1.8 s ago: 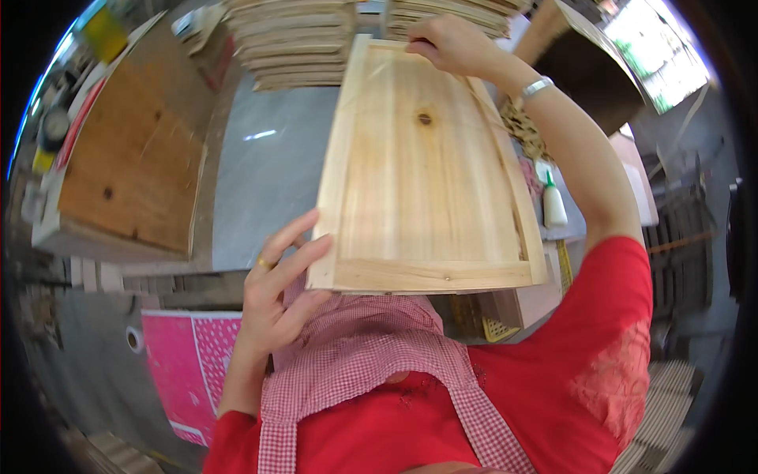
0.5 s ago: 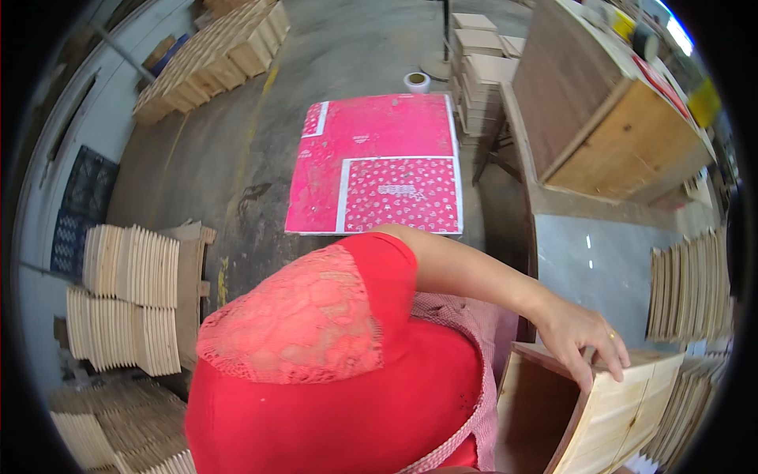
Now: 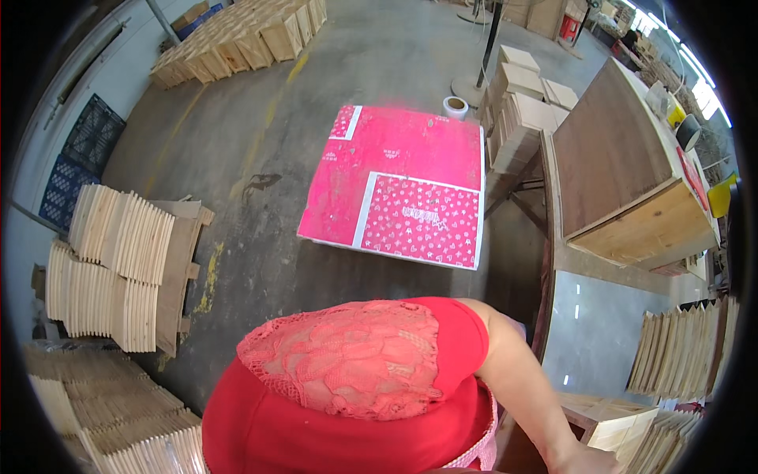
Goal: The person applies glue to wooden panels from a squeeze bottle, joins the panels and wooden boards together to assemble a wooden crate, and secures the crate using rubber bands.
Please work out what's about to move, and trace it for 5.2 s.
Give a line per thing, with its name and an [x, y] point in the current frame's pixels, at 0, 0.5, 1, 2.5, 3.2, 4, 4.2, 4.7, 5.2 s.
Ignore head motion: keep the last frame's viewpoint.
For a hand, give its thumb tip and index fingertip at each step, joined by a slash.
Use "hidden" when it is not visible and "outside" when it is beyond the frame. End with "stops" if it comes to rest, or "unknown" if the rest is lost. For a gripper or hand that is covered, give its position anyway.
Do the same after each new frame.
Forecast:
wooden crate: [598, 429] [595, 449] [595, 449] [575, 457] [618, 471] [634, 439] [637, 438] outside [610, 461]
tan rubber band: hidden outside [516, 449] [594, 448] [625, 462] [579, 438] [579, 437] outside [586, 454]
left hand: outside outside/[494, 461] [542, 361]/[550, 364] [628, 421]/[621, 410] unknown
right hand: [625, 363]/[624, 378] outside outside outside unknown

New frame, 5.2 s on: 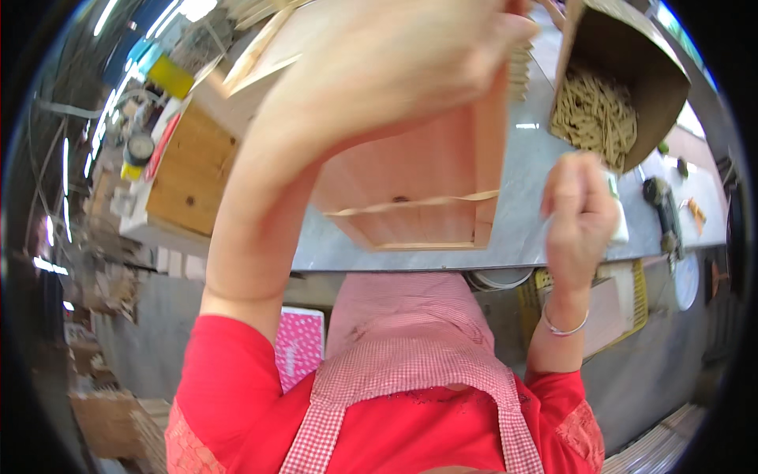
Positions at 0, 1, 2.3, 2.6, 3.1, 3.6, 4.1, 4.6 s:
wooden crate: [409, 160] [460, 117] [401, 104] [417, 99] [345, 129] [411, 177] [443, 170] [453, 175]
tan rubber band: [412, 204] [461, 193] [406, 198] [421, 196] [409, 197] [436, 132] [437, 158] [413, 185]
left hand: [516, 21]/[504, 11] [357, 104]/[364, 113] [242, 86]/[219, 75] [260, 84]/[226, 74] [219, 179]/[201, 176] [253, 163]/[268, 153] [309, 96]/[315, 104] [325, 105]/[326, 110]
right hand: [552, 165]/[547, 174] outside/[573, 4] outside/[525, 8] [487, 140]/[514, 112] [375, 110]/[380, 71] [337, 209]/[334, 188] [609, 111]/[602, 114] [480, 119]/[477, 113]

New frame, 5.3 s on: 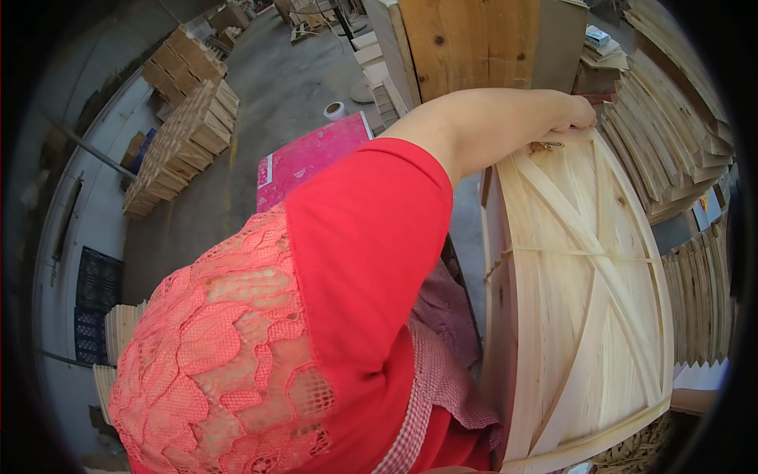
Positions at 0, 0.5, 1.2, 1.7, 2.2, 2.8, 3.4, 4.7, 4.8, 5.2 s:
wooden crate: [574, 296] [564, 311] [561, 313] [562, 299] [625, 214] [664, 247] [689, 227] [677, 227] [684, 255] [697, 202]
tan rubber band: [568, 252] [558, 250] [565, 254] [566, 283] [547, 269] [553, 264] hidden hidden hidden hidden
left hand: [595, 123]/[590, 126] [597, 123]/[594, 132] [596, 127]/[595, 138] [614, 91]/[621, 110] unknown
right hand: [587, 302]/[589, 295] [589, 351]/[592, 344] [604, 419]/[609, 407] [591, 462]/[607, 446] [602, 371]/[607, 370] unknown

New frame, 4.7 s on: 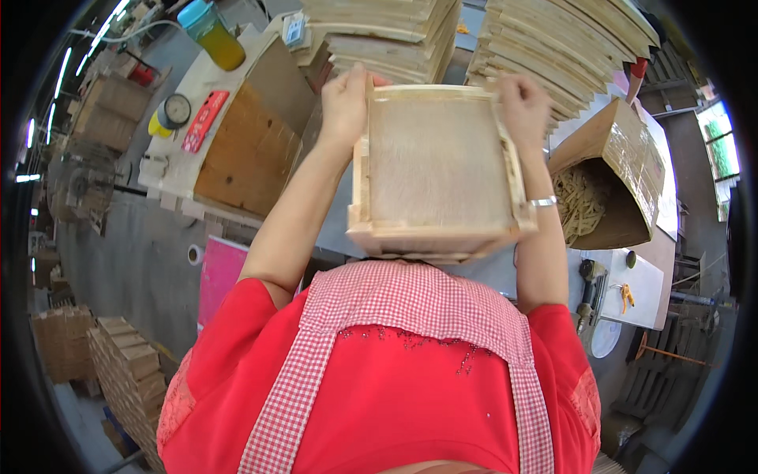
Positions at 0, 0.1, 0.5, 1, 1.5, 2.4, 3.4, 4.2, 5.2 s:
wooden crate: [438, 172] [453, 174] [430, 169] [425, 177] [434, 183] [422, 173] [414, 167] [407, 168] [430, 172]
tan rubber band: hidden hidden hidden hidden hidden hidden hidden [583, 172] [432, 196]
pink cloth rag: [521, 259] [521, 259] [521, 259] hidden hidden hidden [527, 239] [525, 250] [525, 250]
left hand: [365, 61]/[392, 82] [367, 72]/[393, 92] [314, 120]/[345, 120] [344, 89]/[361, 89] [380, 80]/[399, 93] [330, 144]/[364, 134] [317, 198]/[342, 172] [307, 200]/[328, 169] [345, 185]/[333, 181]
right hand: [506, 76]/[501, 86] [506, 80]/[500, 88] [541, 152]/[532, 164] [520, 108]/[517, 128] [523, 114]/[514, 127] [516, 99]/[508, 103] [519, 243]/[522, 240] [578, 176]/[578, 178] [493, 238]/[530, 214]

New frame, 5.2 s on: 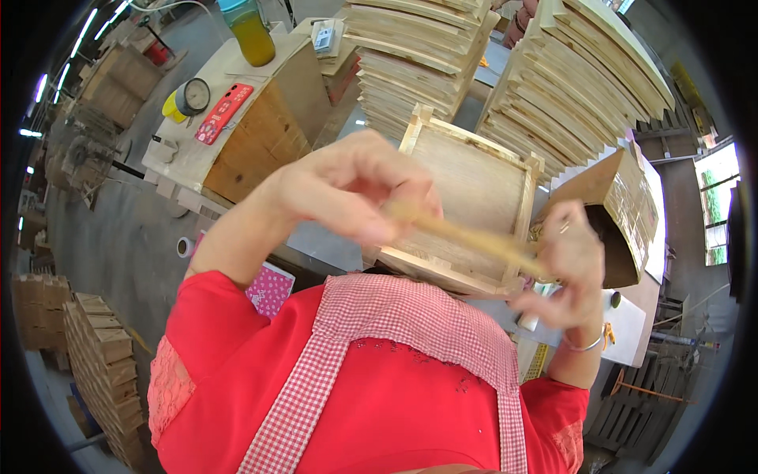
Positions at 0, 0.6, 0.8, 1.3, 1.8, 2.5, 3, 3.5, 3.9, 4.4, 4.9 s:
wooden crate: [464, 201] [464, 201] [464, 201] [464, 201] [464, 201] [447, 228] [447, 210] [438, 194] [412, 201] [406, 205] [437, 237]
tan rubber band: hidden hidden hidden hidden hidden [420, 292] [436, 284] [478, 272] [448, 259] [478, 251] [431, 299]
tan rubber band: [474, 239] [452, 227] [450, 252] [480, 280] [480, 275] [438, 248] [427, 228] [455, 224] [413, 200] [414, 197] [429, 245]
left hand: [398, 216]/[383, 209] [360, 255]/[366, 205] [366, 250]/[350, 228] [434, 287]/[446, 251] [467, 282]/[469, 258] [398, 159]/[397, 139] [385, 147]/[389, 130] [362, 153]/[365, 134] [350, 147]/[360, 147] [351, 136]/[361, 136] [393, 148]/[409, 147]
right hand: [516, 283]/[549, 265] [507, 314]/[542, 275] [505, 301]/[537, 295] [495, 304]/[526, 282] [489, 248]/[506, 245] [538, 227]/[536, 205] [521, 205]/[517, 185] [503, 231]/[502, 219] [478, 210]/[475, 207] [460, 271]/[462, 259] [543, 224]/[526, 204]

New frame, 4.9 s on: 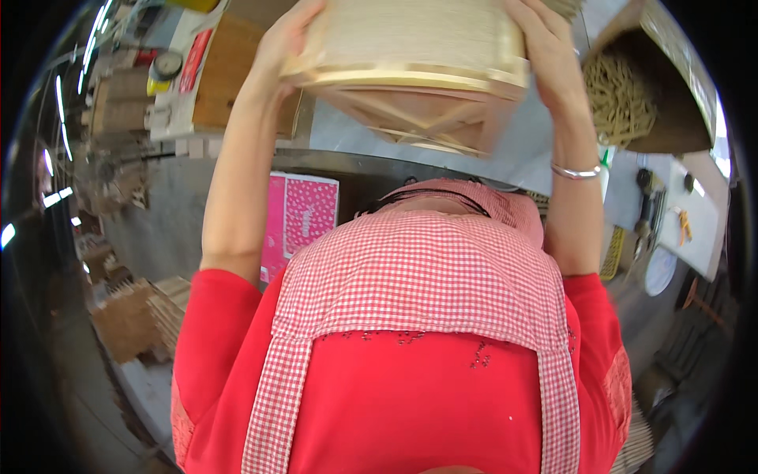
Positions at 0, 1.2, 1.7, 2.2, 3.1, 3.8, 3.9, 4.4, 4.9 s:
wooden crate: [409, 65] [388, 70] [398, 48] [464, 29] [460, 54] [485, 33] [464, 25] [437, 41] [404, 50]
tan rubber band: [432, 143] [404, 149] [461, 133] [525, 120] [553, 111] [540, 113] [524, 117] [427, 131] [417, 157]
tan rubber band: [405, 78] [480, 84] [401, 55] [395, 50] [446, 19] [511, 34] [514, 29] [434, 35] [432, 81]
pink cloth rag: [576, 149] [576, 149] [578, 145] [580, 141] [520, 96] [481, 168] [513, 159] [540, 169] [540, 169]
left hand: [316, 1]/outside [355, 2]/outside outside outside [439, 20]/outside [454, 22]/outside [447, 21]/outside outside [332, 16]/[355, 11]
right hand: [539, 13]/outside [569, 34]/[564, 14] [468, 141]/[491, 96] [569, 161]/[582, 148] [515, 95]/[515, 89] [485, 161]/[492, 156] [514, 157]/[524, 154] [531, 13]/[538, 7] [523, 21]/[518, 1]

